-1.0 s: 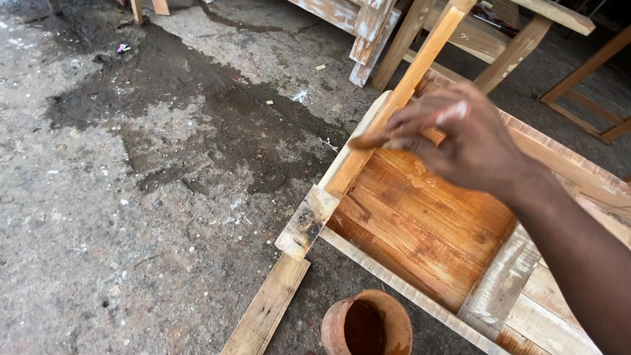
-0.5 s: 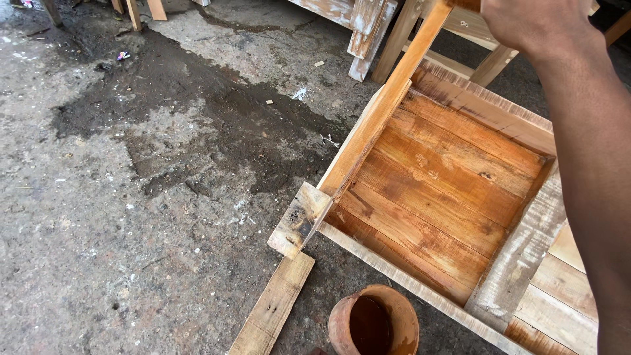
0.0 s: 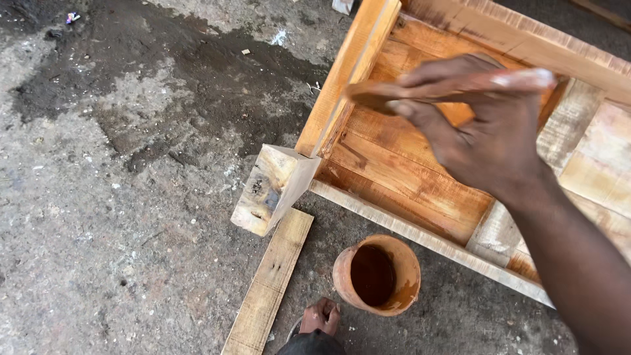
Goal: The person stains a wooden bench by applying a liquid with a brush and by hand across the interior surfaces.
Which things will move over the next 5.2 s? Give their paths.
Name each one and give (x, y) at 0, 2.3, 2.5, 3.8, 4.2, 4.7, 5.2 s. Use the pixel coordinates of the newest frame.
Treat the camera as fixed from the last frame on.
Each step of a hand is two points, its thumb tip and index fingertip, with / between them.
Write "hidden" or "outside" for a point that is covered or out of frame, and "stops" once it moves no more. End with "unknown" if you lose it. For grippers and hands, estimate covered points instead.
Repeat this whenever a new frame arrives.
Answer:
wooden-handled paintbrush: (439, 91) (556, 78) (522, 169) (437, 213) (401, 203) (346, 162) (340, 155)
right hand: (404, 98)/(406, 89) (557, 90)/(565, 80) (533, 165)/(511, 159) (456, 221)/(452, 225) (400, 211)/(391, 205) (345, 168)/(342, 172) (335, 163)/(332, 164)

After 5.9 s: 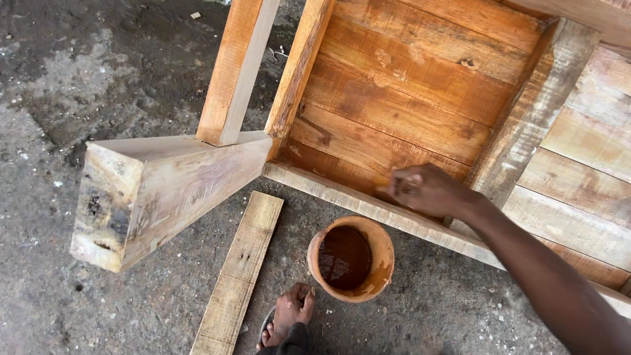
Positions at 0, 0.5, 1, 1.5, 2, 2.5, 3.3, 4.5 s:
wooden-handled paintbrush: (398, 186) (378, 172) (416, 195) (386, 195) (409, 187) (457, 198) (348, 260) (404, 264)
small orange bucket of stain: (351, 258) (351, 258) (351, 258) (351, 258) (351, 258) (351, 258) (352, 260) (376, 258)
left hand: (311, 291)/(311, 295) (309, 293)/(309, 297) (313, 292)/(313, 294) (314, 293)/(314, 294) (314, 292)/(313, 295) (313, 296)/(315, 296) (345, 222)/(332, 221) (360, 247)/(351, 231)
right hand: (392, 198)/(395, 199) (384, 165)/(374, 180) (431, 200)/(436, 208) (418, 199)/(419, 211) (417, 188)/(421, 180) (459, 191)/(458, 189) (345, 268)/(352, 276) (391, 265)/(392, 262)

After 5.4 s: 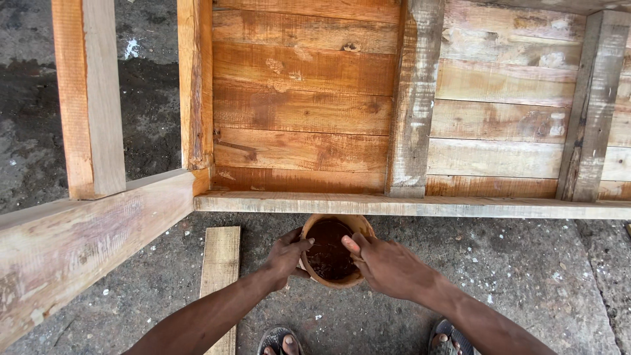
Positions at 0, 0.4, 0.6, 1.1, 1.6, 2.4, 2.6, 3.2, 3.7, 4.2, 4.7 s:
wooden-handled paintbrush: (355, 250) (383, 256) (391, 267) (451, 100) (431, 120) outside outside (461, 10) (440, 95) (435, 185) (416, 173)
left hand: (313, 240)/(307, 228) (313, 241)/(301, 229) (309, 231)/(309, 230) (316, 237)/(313, 245) (319, 241)/(314, 231) (326, 240)/(318, 236) (329, 240)/(322, 241) (329, 240)/(324, 242) (328, 241)/(313, 237) (328, 241)/(303, 235) (335, 235)/(312, 236)
right hand: (356, 259)/(346, 240) (381, 257)/(381, 250) (398, 266)/(397, 260) (440, 103)/(445, 95) (425, 120)/(420, 125) outside outside (457, 18)/(445, 21) (443, 89)/(420, 87) (435, 189)/(425, 186) (422, 182)/(421, 182)

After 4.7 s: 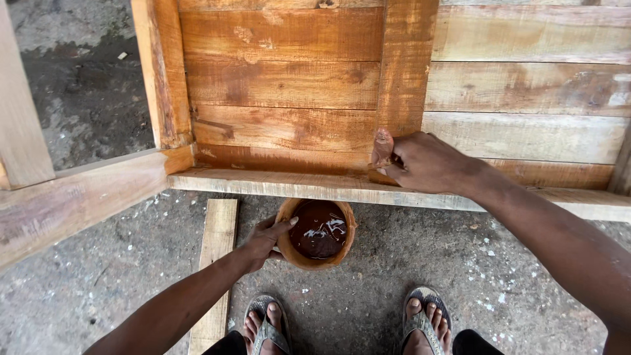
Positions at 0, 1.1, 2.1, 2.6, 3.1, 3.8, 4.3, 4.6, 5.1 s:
wooden-handled paintbrush: (383, 158) (489, 129) outside outside (521, 29) (461, 148) (475, 125) (512, 26) (447, 136)
small orange bucket of stain: (315, 233) (333, 237) hidden hidden hidden (330, 236) (333, 237) (335, 238) (330, 231)
left hand: (297, 220)/(287, 217) (298, 206)/(284, 232) unknown
right hand: (388, 169)/(389, 169) (479, 125)/(477, 123) outside outside (501, 26)/(500, 30) (451, 143)/(445, 157) (464, 121)/(459, 134) (501, 29)/(514, 18) (443, 142)/(440, 136)

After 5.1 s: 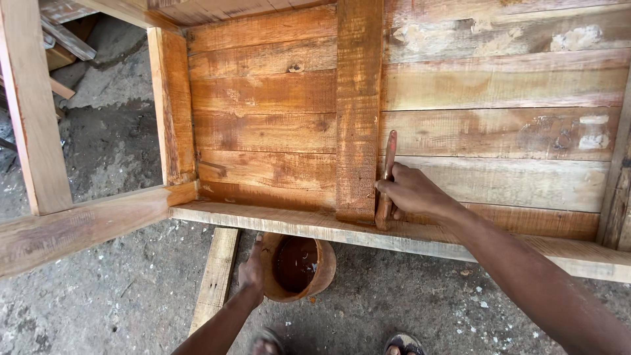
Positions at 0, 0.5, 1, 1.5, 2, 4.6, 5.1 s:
wooden-handled paintbrush: (387, 180) (406, 177) (336, 298) (351, 292) (323, 281) outside outside
small orange bucket of stain: (297, 266) (281, 269) (293, 295) (327, 292) (312, 287) (348, 263) (348, 263)
left hand: (258, 238)/(254, 266) (267, 275)/(268, 269) (300, 296)/(312, 277) (330, 292)/(337, 289) (323, 270)/(332, 267) unknown
right hand: (379, 186)/(386, 180) (395, 180)/(392, 181) (339, 305)/(333, 297) (354, 297)/(353, 302) (315, 291)/(318, 282) outside outside

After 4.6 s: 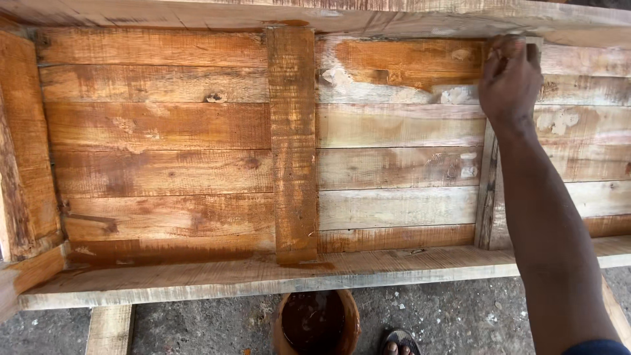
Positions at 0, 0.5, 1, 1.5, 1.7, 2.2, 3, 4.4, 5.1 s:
wooden-handled paintbrush: (501, 51) (446, 50) (345, 51) (351, 41) (355, 37) (339, 52) (335, 92) (339, 104) (348, 130)
right hand: (491, 51)/(488, 55) (461, 65)/(465, 41) (360, 51)/(356, 36) (336, 38)/(331, 37) (339, 34)/(336, 38) (334, 47)/(329, 50) (334, 90)/(326, 95) (338, 107)/(332, 107) (343, 123)/(338, 128)

